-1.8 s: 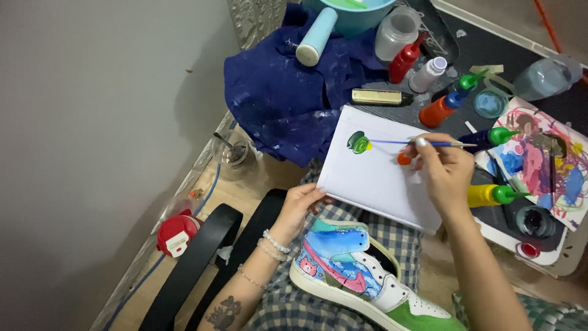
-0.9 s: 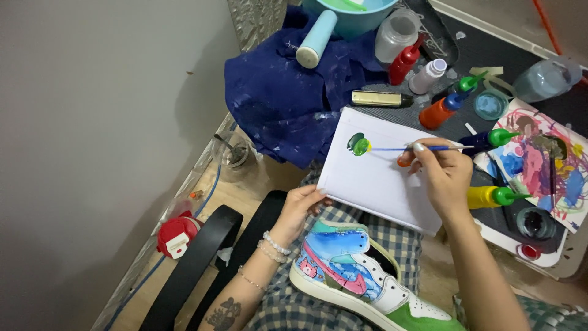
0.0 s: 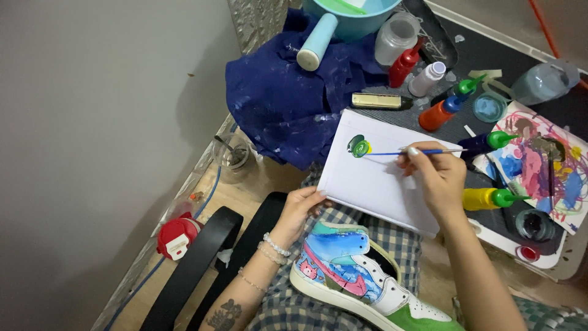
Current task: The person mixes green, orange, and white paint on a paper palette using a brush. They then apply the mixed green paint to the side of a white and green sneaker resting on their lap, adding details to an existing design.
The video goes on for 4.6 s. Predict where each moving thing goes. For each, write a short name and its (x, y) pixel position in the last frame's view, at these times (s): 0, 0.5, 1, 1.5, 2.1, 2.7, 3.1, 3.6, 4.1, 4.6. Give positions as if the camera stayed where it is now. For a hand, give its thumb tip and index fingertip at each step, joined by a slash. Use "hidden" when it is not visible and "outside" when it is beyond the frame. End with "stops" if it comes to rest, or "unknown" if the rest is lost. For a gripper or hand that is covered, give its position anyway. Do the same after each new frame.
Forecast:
blue paintbrush: (416, 153) (431, 153) (428, 156) (432, 153) (432, 154) (426, 156) (428, 150) (422, 149) (418, 149) (417, 153)
right hand: (412, 150)/(407, 153) (427, 150)/(420, 153) (423, 152)/(416, 158) (431, 149)/(423, 153) (432, 150)/(424, 154) (427, 152)/(419, 156) (427, 148)/(419, 151) (419, 147)/(411, 150) (414, 146)/(407, 150) (411, 149)/(404, 153)

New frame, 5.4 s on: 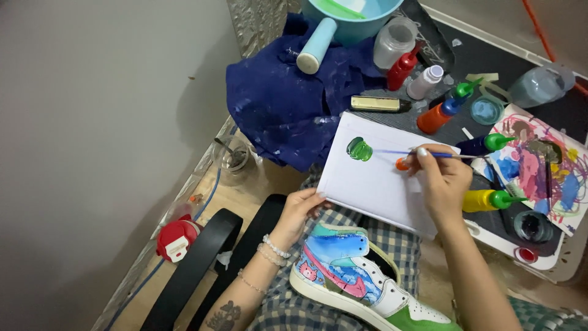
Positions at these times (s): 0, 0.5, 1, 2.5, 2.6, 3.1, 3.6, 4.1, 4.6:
blue paintbrush: (426, 154) (427, 157) (428, 163) (567, 258) (548, 242) (535, 228) outside (586, 253) (580, 252)
yellow paint bottle: (477, 200) (477, 200) (477, 200) (477, 200) (475, 202) (472, 196) (381, 177) (354, 142) (363, 138)
green nozzle cap: (502, 200) (502, 200) (502, 200) (502, 200) (502, 199) (503, 201) (541, 229) (552, 253) (546, 255)
left hand: (325, 196)/(328, 192) (323, 195)/(327, 191) (323, 195)/(327, 191) (466, 245)/(463, 206) (476, 228)/(477, 189) (484, 211)/(484, 191) (385, 200)/(390, 170) (347, 148)/(356, 132) (344, 137)/(365, 128)
right hand: (422, 150)/(415, 154) (422, 154)/(414, 159) (422, 160)/(416, 164) (514, 224)/(562, 221) (501, 211)/(541, 206) (494, 204)/(524, 200) (529, 236)/(581, 233) (540, 262)/(572, 258) (539, 263)/(569, 260)

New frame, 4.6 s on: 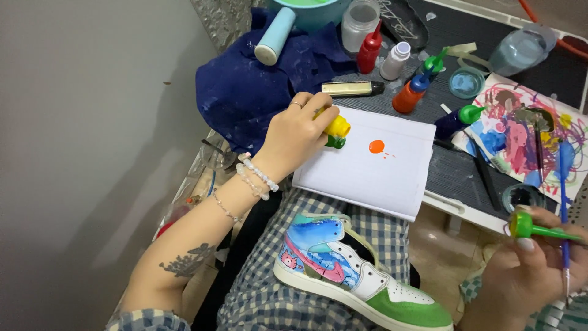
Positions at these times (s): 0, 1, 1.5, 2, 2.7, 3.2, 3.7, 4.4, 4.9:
blue paintbrush: (564, 221) (561, 220) (555, 226) (453, 120) (551, 167) outside (423, 158) (405, 152) (413, 162)
yellow paint bottle: (334, 123) (338, 122) (342, 122) (359, 138) (437, 154) (466, 173) (464, 172) (459, 169) (459, 169)
green nozzle cap: (528, 226) (527, 225) (521, 225) (406, 131) (471, 151) (478, 170) stops
left hand: (315, 125)/(332, 113) (330, 130)/(337, 112) (342, 136)/(348, 111) (362, 156)/(368, 128) (440, 171)/(455, 143) (460, 184)/(458, 175) (353, 201)/(348, 183) (317, 181)/(311, 171) (316, 184)/(312, 174)
right hand: (522, 236)/(554, 230) (522, 237)/(553, 228) (512, 235)/(549, 225) (399, 141)/(440, 132) (472, 170)/(522, 147) outside (424, 155)/(415, 154) (398, 146)/(390, 150) (410, 159)/(403, 160)

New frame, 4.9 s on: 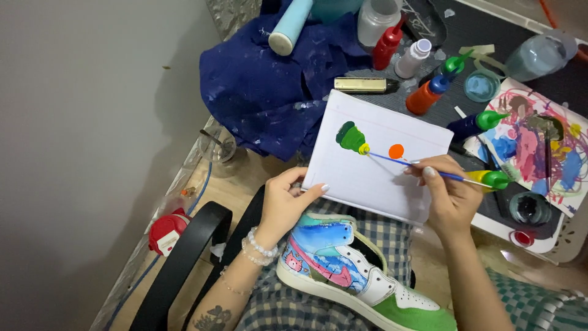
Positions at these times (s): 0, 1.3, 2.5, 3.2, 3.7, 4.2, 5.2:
blue paintbrush: (428, 169) (435, 167) (433, 169) (436, 166) (423, 167) (411, 161) (399, 148)
white paper notebook palette: (378, 157) (378, 157) (378, 157) (379, 157) (376, 158) (360, 149) (355, 149)
left hand: (324, 187)/(320, 176) (325, 187)/(320, 175) (325, 189)/(320, 177) (324, 188)/(320, 175) (323, 186)/(319, 171) (305, 168)/(299, 154) (302, 182)/(304, 174)
right hand: (426, 166)/(417, 166) (440, 163)/(429, 165) (434, 164)/(424, 166) (438, 162)/(428, 163) (419, 163)/(410, 166) (400, 154)/(392, 154) (396, 144)/(386, 146)

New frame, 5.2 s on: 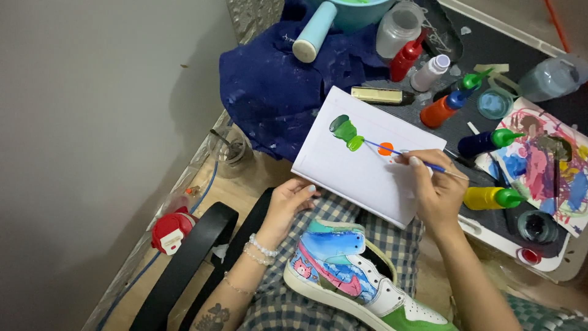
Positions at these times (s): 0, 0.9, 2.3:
blue paintbrush: (416, 160) (415, 155) outside
white paper notebook palette: (368, 157) (369, 157) (392, 168)
left hand: (314, 187)/(316, 180) (317, 186)/(319, 190) (365, 180)/(370, 161)
right hand: (413, 156)/(403, 157) (412, 153)/(401, 154) outside

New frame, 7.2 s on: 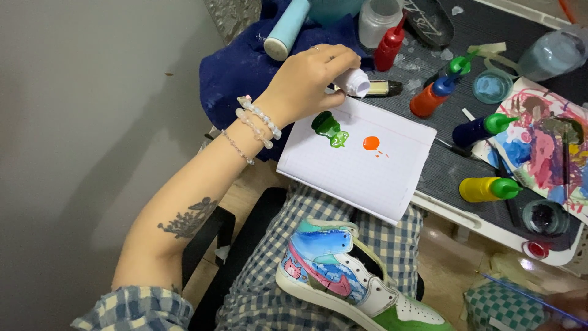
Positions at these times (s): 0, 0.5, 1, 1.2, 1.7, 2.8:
blue paintbrush: hidden hidden (556, 293) (557, 291) (520, 243) (404, 140)
white paint bottle: (352, 81) (351, 76) (399, 67) (412, 68) (424, 65) (402, 70)
left hand: (334, 90)/(351, 70) (345, 90)/(353, 64) (398, 83)/(400, 61) (408, 81)/(408, 72) (422, 77)/(416, 73) (269, 180)/(268, 177)

